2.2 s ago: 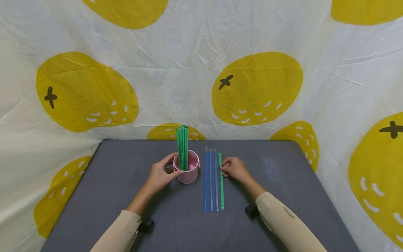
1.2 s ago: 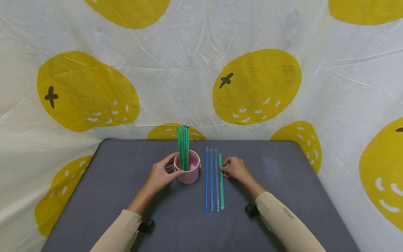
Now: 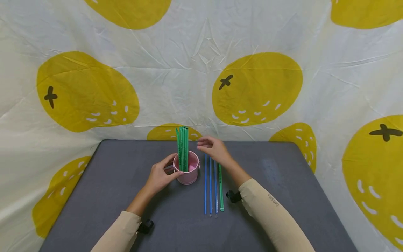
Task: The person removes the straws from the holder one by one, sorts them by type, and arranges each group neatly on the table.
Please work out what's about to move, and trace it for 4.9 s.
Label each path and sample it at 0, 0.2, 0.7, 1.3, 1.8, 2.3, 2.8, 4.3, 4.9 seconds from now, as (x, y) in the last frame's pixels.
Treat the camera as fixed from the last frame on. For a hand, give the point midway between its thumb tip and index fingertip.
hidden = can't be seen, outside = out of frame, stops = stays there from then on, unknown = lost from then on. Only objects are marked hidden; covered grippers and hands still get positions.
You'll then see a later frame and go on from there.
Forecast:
green wrapped straw: hidden hidden (187, 148) (187, 148) (188, 150) (191, 147) (199, 136) (235, 158) (229, 174)
right hand: (202, 145) (195, 143) (190, 142) (191, 142) (192, 143) (195, 138) (205, 124) (241, 142) (233, 157)

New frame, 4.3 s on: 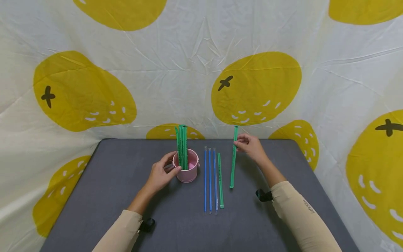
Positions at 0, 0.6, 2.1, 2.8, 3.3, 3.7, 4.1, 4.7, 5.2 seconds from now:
green wrapped straw: (234, 157) (228, 173) (225, 181) stops
right hand: (239, 141) (232, 156) (228, 165) (228, 166) (228, 165) (228, 162) (214, 151) (194, 141) (189, 140)

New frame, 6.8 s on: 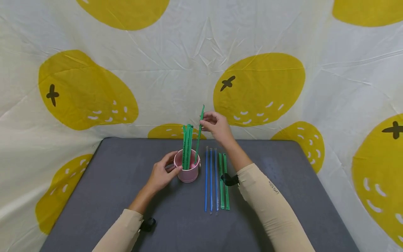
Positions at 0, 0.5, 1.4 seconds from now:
green wrapped straw: (200, 133) (213, 126) (233, 151)
right hand: (205, 119) (221, 109) (237, 136)

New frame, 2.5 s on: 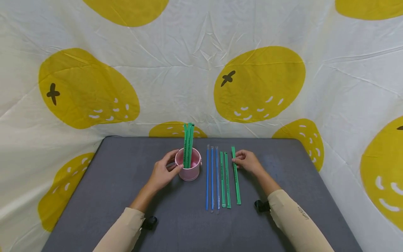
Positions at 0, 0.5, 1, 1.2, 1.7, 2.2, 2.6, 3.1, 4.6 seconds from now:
right hand: (238, 159) (236, 162) (235, 164) (236, 164) (236, 163) (236, 163) (237, 161) (218, 145) (197, 134)

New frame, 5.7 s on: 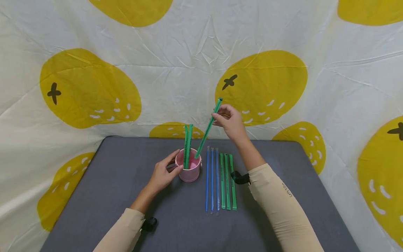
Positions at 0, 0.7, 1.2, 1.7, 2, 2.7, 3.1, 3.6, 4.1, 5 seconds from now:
green wrapped straw: (208, 128) (232, 140) (238, 153) (241, 169) (240, 176) (238, 182) stops
right hand: (218, 113) (242, 122) (246, 134) (246, 150) (245, 155) (242, 165) (241, 167) (241, 167) (242, 164) (214, 143)

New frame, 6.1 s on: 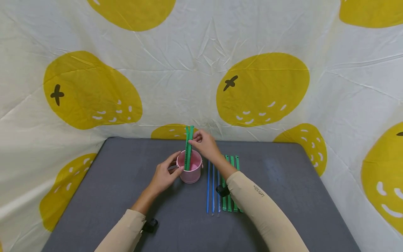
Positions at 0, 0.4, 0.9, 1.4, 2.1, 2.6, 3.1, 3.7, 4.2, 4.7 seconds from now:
green wrapped straw: (190, 148) (191, 147) (193, 147) (199, 139) (214, 130) (230, 135) (244, 150) (248, 172) (245, 180) (244, 185)
right hand: (195, 140) (195, 139) (198, 135) (205, 126) (221, 114) (238, 119) (251, 134) (253, 154) (250, 164) (248, 168)

